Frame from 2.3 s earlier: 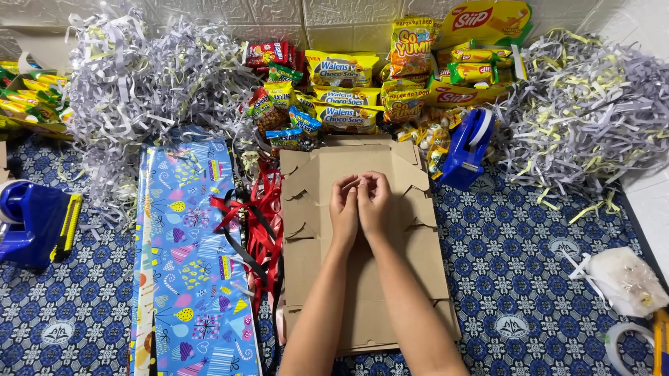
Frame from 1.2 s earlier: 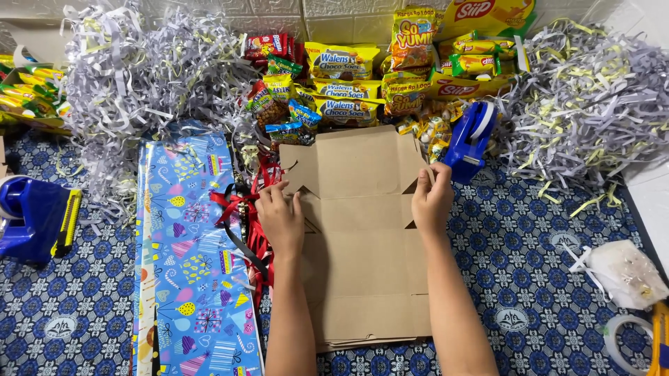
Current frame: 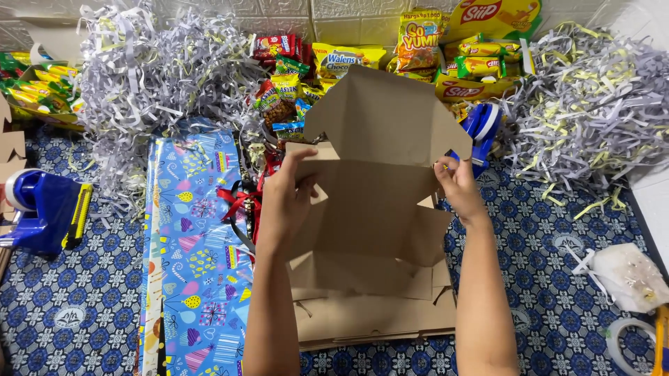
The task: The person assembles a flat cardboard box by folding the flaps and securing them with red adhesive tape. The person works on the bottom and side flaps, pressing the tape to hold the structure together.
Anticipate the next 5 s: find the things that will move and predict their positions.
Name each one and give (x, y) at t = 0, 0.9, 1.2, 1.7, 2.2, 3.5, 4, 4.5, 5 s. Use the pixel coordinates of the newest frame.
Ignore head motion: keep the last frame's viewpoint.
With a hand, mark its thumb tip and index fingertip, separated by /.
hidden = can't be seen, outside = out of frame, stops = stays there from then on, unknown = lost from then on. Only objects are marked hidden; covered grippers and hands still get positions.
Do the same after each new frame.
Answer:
brown cardboard box blank with red printed side: (374, 193) (355, 160) stops
left hand: (318, 179)/(315, 155) (392, 235)/(383, 204) (402, 237)/(386, 204) (400, 239)/(385, 202) (407, 245)/(390, 206) (391, 240)/(381, 206) (384, 238)/(382, 211) (384, 236)/(382, 219) (391, 229)/(391, 216)
right hand: (437, 165)/(459, 137) (404, 172)/(423, 157) (413, 190)/(428, 169) (413, 238)/(433, 211) (422, 227)/(437, 213) (399, 234)/(389, 216) (394, 233)/(387, 227) (394, 225)/(392, 217) (401, 225)/(398, 214)

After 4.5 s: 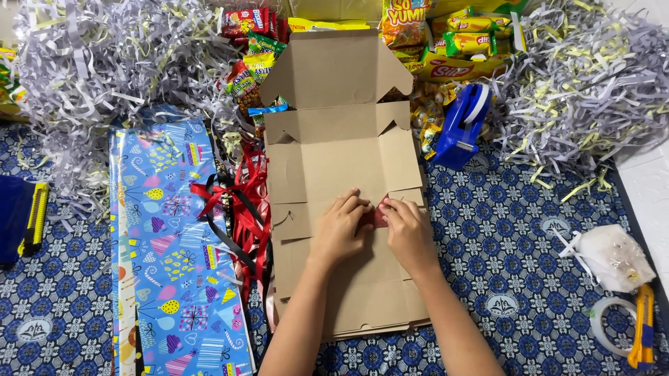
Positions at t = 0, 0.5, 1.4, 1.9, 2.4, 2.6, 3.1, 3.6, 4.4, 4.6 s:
left hand: (372, 228)/(370, 211) (379, 221)/(380, 208) (377, 222)/(386, 215) (381, 223)/(384, 214) (379, 222)/(388, 205) (379, 220)/(386, 206) (324, 213)/(307, 206) (299, 242)/(272, 223) (305, 246)/(303, 214) (301, 243)/(305, 217)
right hand: (383, 217)/(380, 208) (389, 216)/(387, 205) (394, 219)/(387, 197) (392, 216)/(391, 214) (389, 223)/(393, 224) (389, 220)/(392, 220) (380, 218)/(385, 206) stops

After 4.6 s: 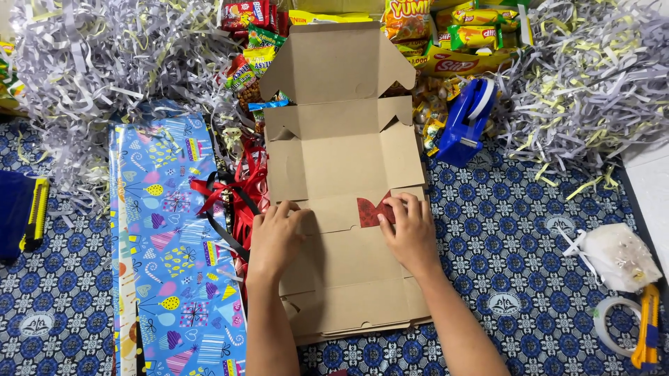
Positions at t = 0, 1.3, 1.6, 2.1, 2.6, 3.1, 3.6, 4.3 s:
left hand: (302, 241)/(306, 215) (302, 240)/(308, 213) (301, 231)/(312, 229) (318, 226)/(327, 232) (302, 206)/(290, 185) (306, 234)/(286, 215) (357, 224)/(346, 210) (343, 226)/(334, 209)
right hand: (381, 215)/(387, 203) (406, 208)/(403, 187) (390, 214)/(382, 198) (388, 216)/(379, 204) (391, 219)/(382, 202) (392, 214)/(396, 206) (371, 218)/(381, 191) (361, 220)/(348, 211)

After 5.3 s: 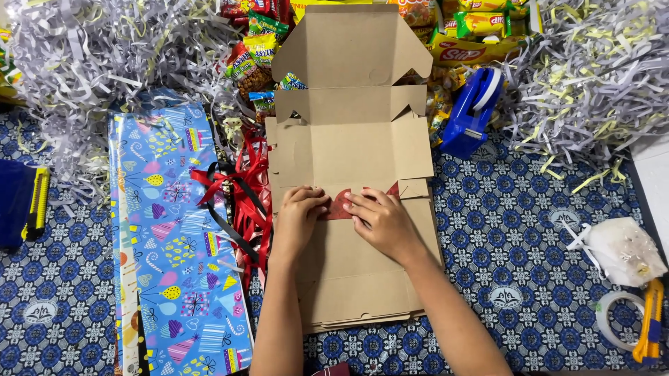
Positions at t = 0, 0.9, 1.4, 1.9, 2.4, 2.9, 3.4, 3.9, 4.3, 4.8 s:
left hand: (323, 208)/(326, 200) (323, 207)/(323, 197) (320, 195)/(322, 194) (324, 212)/(319, 195) (327, 218)/(324, 194) (316, 201)/(318, 193) (323, 213)/(319, 198) (320, 215)/(314, 207) (322, 215)/(321, 209) (375, 225)/(382, 201)
right hand: (353, 217)/(349, 212) (354, 218)/(350, 209) (356, 219)/(346, 204) (355, 218)/(345, 205) (355, 218)/(345, 203) (355, 219)/(349, 207) (356, 219)/(350, 208) (355, 218)/(351, 207) (355, 217)/(351, 207) (410, 196)/(410, 187)

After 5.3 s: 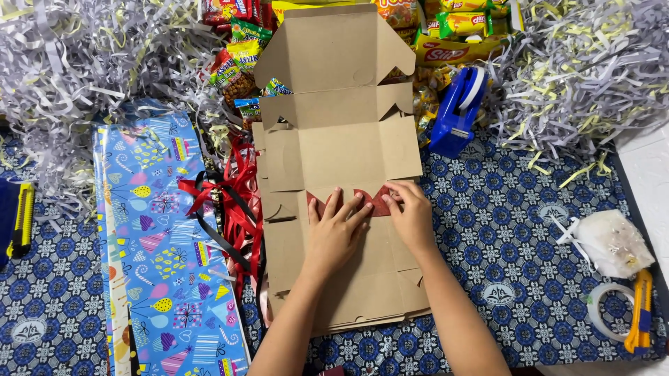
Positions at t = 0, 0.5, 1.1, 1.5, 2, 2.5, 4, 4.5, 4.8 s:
brown cardboard box blank with red printed side: (339, 133) (335, 132) (337, 132) (338, 132) (337, 133) (337, 132) (341, 146) stops
left hand: (365, 225)/(371, 207) (365, 225)/(370, 205) (364, 226)/(369, 206) (364, 226)/(370, 206) (364, 225)/(370, 205) (364, 225)/(370, 206) (365, 212)/(360, 201) (368, 209)/(377, 184) (368, 210)/(377, 183)
right hand: (385, 194)/(386, 184) (383, 193)/(384, 185) (388, 195)/(389, 201) (392, 199)/(392, 209) (391, 197)/(389, 205) (387, 199)/(384, 188) (374, 186)/(369, 169) (384, 187)/(383, 182) (383, 186)/(381, 185)

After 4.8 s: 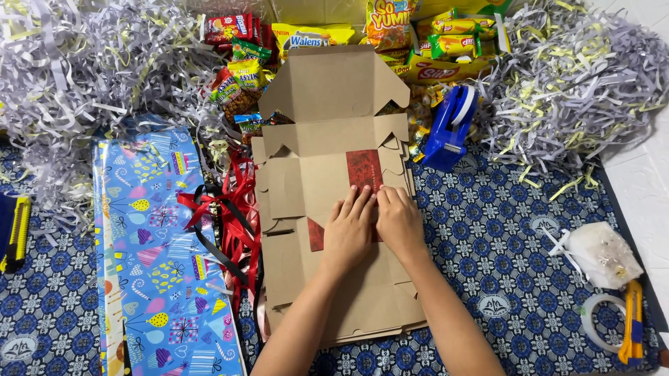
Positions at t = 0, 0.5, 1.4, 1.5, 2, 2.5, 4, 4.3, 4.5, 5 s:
right hand: (380, 199)/(378, 198) (381, 185)/(377, 175) (383, 175)/(376, 156) (383, 176)/(375, 154) (382, 174)/(374, 153) (381, 171)/(378, 165) (384, 193)/(388, 197) (385, 197)/(388, 199) (386, 199)/(388, 203) (386, 201)/(389, 206)

